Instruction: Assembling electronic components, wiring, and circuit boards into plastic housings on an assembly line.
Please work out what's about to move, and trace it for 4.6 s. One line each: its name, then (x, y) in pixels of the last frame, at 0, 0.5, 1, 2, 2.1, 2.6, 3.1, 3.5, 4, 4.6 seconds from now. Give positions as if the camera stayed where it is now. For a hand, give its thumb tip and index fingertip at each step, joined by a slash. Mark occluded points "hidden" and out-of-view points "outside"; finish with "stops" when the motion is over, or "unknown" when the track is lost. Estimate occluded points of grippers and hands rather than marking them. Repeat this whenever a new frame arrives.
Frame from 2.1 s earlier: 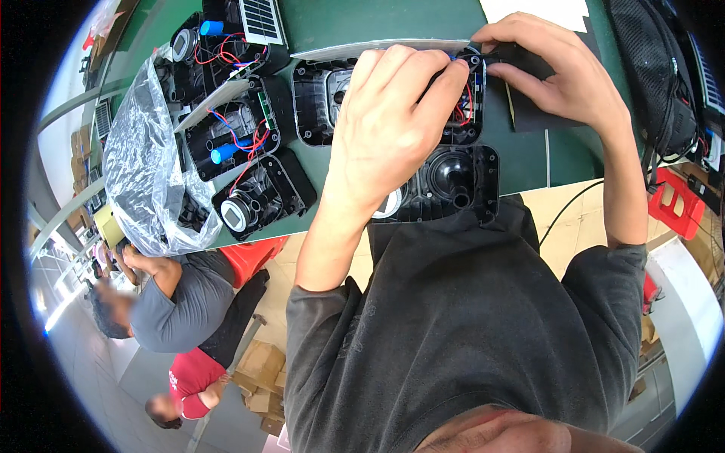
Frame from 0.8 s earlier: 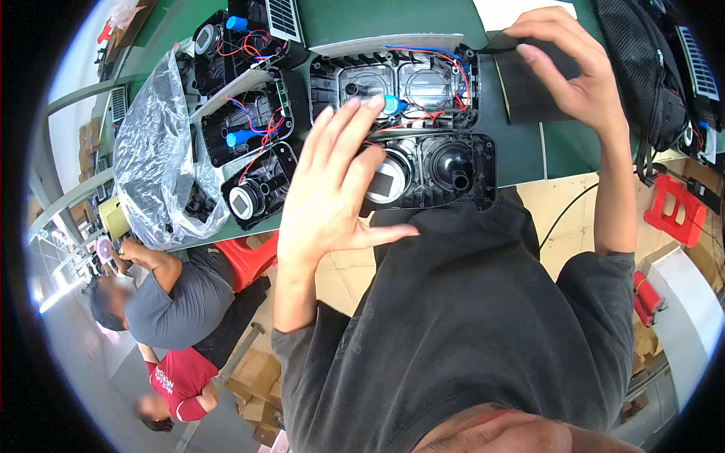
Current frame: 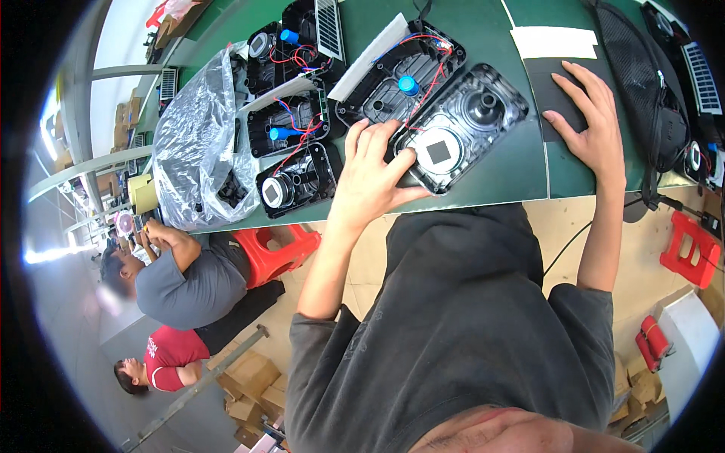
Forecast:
open black speaker housing with solar panel: (431, 104) outside outside outside outside hidden hidden hidden hidden hidden
open black speaker housing with solar panel: (292, 145) (292, 145) (292, 145) (316, 150) (338, 155) (455, 110) (417, 111) (416, 115) (416, 115) (429, 118)
sheet of black tape strips on yellow backing: (561, 82) (561, 82) (561, 82) (561, 82) (561, 82) (561, 82) (552, 98) (550, 91) (532, 104) (532, 104)
left hand: (427, 195)/(410, 156) (481, 25)/(441, 3) outside (320, 184)/(291, 153) (344, 195)/(313, 163) (477, 154)/(431, 105) (441, 182)/(385, 105) (593, 200)/(589, 134) (582, 216)/(584, 144) (391, 74)/(383, 40)
right hand: (553, 110)/(560, 75) (557, 110)/(567, 82) (554, 119)/(565, 87) (564, 102)/(565, 72) (565, 100)/(567, 70) (564, 75)/(558, 51) (572, 63)/(572, 32) (593, 71)/(587, 50) (580, 75)/(581, 57) (426, 78)/(429, 72)

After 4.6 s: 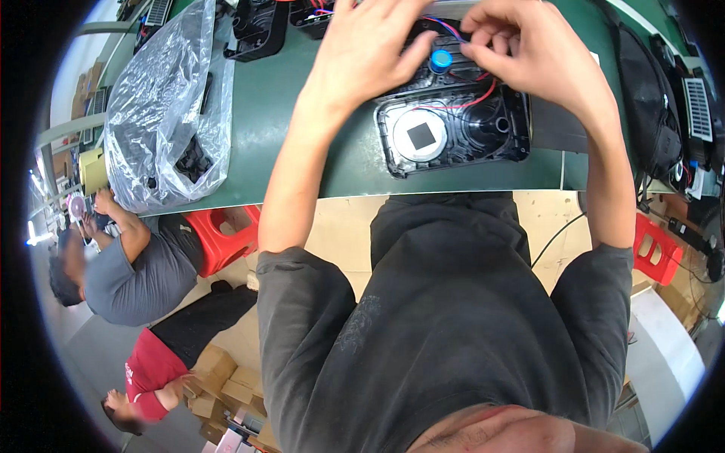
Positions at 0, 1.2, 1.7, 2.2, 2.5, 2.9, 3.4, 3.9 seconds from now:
open black speaker housing with solar panel: (447, 93) (448, 114) (449, 113) (446, 118) (443, 116) (447, 111) stops
sheet of black tape strips on yellow backing: (561, 108) (561, 108) (561, 108) (561, 108) (561, 108) (561, 108) (569, 95) (567, 96)
left hand: (428, 34)/outside (467, 46)/(467, 38) (482, 58)/(484, 46) (486, 59)/(486, 52) (488, 51)/(487, 50) (504, 65)/(506, 50) (590, 132)/(584, 76) (588, 135)/(587, 94)
right hand: (478, 46)/(477, 41) (516, 62)/(518, 48) (491, 95)/(502, 66) (493, 98)/(508, 60) (600, 70)/(598, 57) (603, 85)/(606, 77) (605, 80)/(608, 76) (639, 88)/(648, 70)

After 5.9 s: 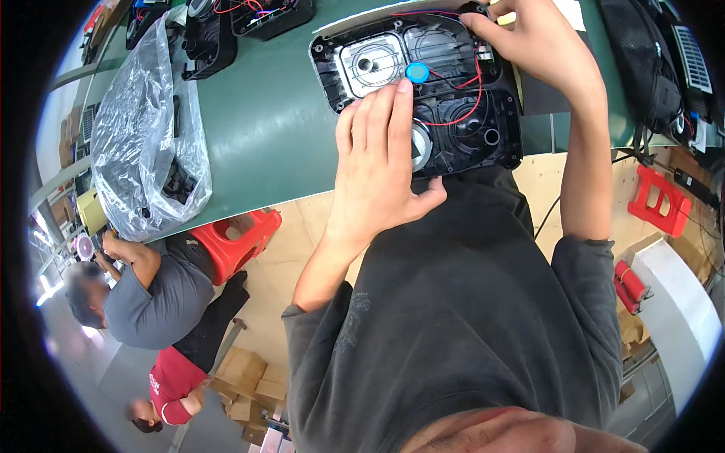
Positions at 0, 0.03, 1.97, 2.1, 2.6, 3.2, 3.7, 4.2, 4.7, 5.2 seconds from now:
clear plastic bag of black straps: (149, 138) (149, 138) (149, 138) (149, 138) (149, 138) (149, 138) (149, 138) (149, 138) (149, 138) (146, 160)
left hand: (427, 176)/(408, 82) (431, 176)/(408, 79) (441, 82)/(439, 77) (446, 84)/(443, 75) (460, 72)/(464, 55) (458, 71)/(462, 63) (459, 70)/(453, 59) (495, 102)/(480, 58) (442, 175)/(434, 71) (177, 111)/(169, 118)
right hand: (474, 23)/outside (473, 20)/outside (477, 71)/(477, 52) (472, 75)/(466, 55) (494, 62)/(487, 46) (480, 52)/(492, 35) (504, 62)/(499, 55) (504, 360)/(456, 379) (494, 393)/(440, 405) (545, 181)/(539, 170)

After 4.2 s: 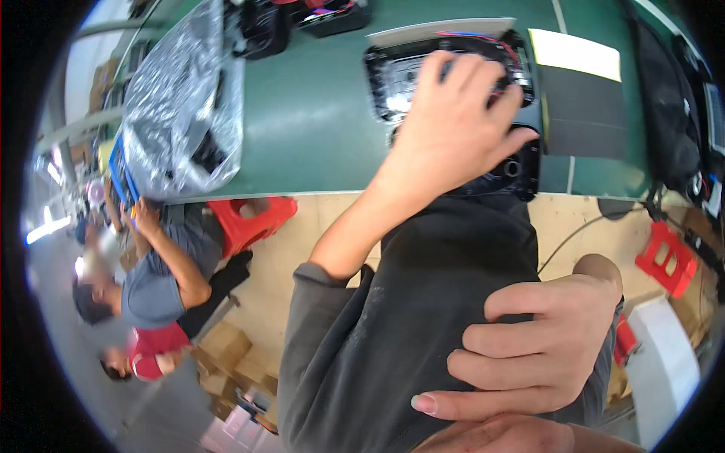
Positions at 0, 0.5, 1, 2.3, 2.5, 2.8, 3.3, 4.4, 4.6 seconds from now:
clear plastic bag of black straps: (183, 108) (183, 108) (181, 123) (195, 99) stops
black fabric strap loop: hidden hidden hidden hidden hidden hidden (284, 101) (523, 65) (531, 82)
left hand: (523, 138)/(516, 94) (461, 197)/(471, 99) (220, 84)/(210, 90) (257, 100)/(219, 80) (264, 91)/(235, 71) (253, 105)/(237, 91) (217, 78)/(213, 62) (555, 96)/(543, 25) (508, 130)/(520, 102)
right hand: (484, 376)/(438, 383) (469, 405)/(417, 406) (552, 219)/(547, 209) (564, 146)/(549, 137) (558, 147)/(544, 139) (559, 148)/(543, 136) (519, 124)/(483, 111) (536, 94)/(523, 37) (560, 131)/(556, 91)

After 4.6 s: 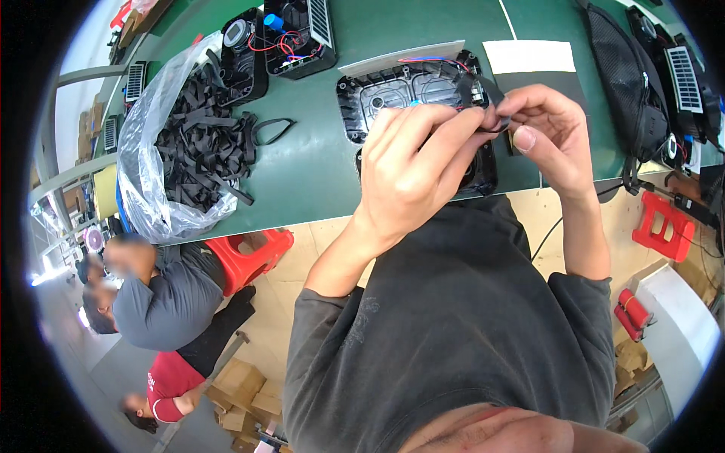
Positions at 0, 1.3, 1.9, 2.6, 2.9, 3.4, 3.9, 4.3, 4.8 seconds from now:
open black speaker housing with solar panel: (419, 125) (419, 125) (419, 125) (419, 125) (419, 125) (414, 133) (418, 122) (418, 86) outside
sheet of black tape strips on yellow backing: (535, 88) (535, 88) (535, 88) (535, 88) (535, 88) (535, 88) (544, 92) (555, 93) (554, 85)
black fabric strap loop: (481, 96) (463, 50) (456, 53) (480, 44) (488, 45) (416, 0) (416, 0) (416, 0) hidden
left hand: (469, 143)/(472, 118) (442, 97)/(444, 83) (428, 89)/(431, 79) (449, 105)/(459, 70) (460, 113)/(459, 67) (417, 220)/(370, 166) (420, 210)/(402, 181) (419, 173)/(404, 152) outside
right hand: (511, 136)/(502, 102) (482, 60)/(477, 55) (481, 65)/(478, 59) (498, 53)/(495, 50) (513, 48)/(508, 44) (541, 46)/(539, 35) (544, 47)/(545, 44) (550, 49)/(551, 47) (551, 57)/(556, 55)

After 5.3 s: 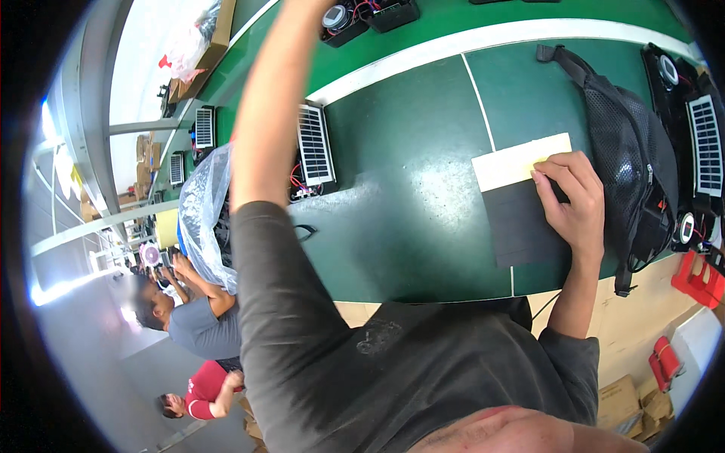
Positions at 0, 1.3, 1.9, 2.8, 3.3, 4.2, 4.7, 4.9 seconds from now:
open black speaker housing with solar panel: (368, 18) (397, 238) (383, 264) (383, 264) (383, 264) (411, 237) (405, 262) (366, 279)
left hand: outside (371, 238)/(367, 226) (396, 305)/(369, 250) (378, 231)/(362, 203) (394, 206)/(389, 206) (377, 306)/(367, 261) (424, 316)/(397, 297) (404, 324)/(368, 313)
right hand: (539, 173)/(545, 168) (528, 186)/(532, 157) (504, 215)/(512, 171) (410, 217)/(403, 206) (446, 177)/(447, 159) (453, 200)/(443, 181) (535, 156)/(523, 136) (538, 154)/(526, 135)

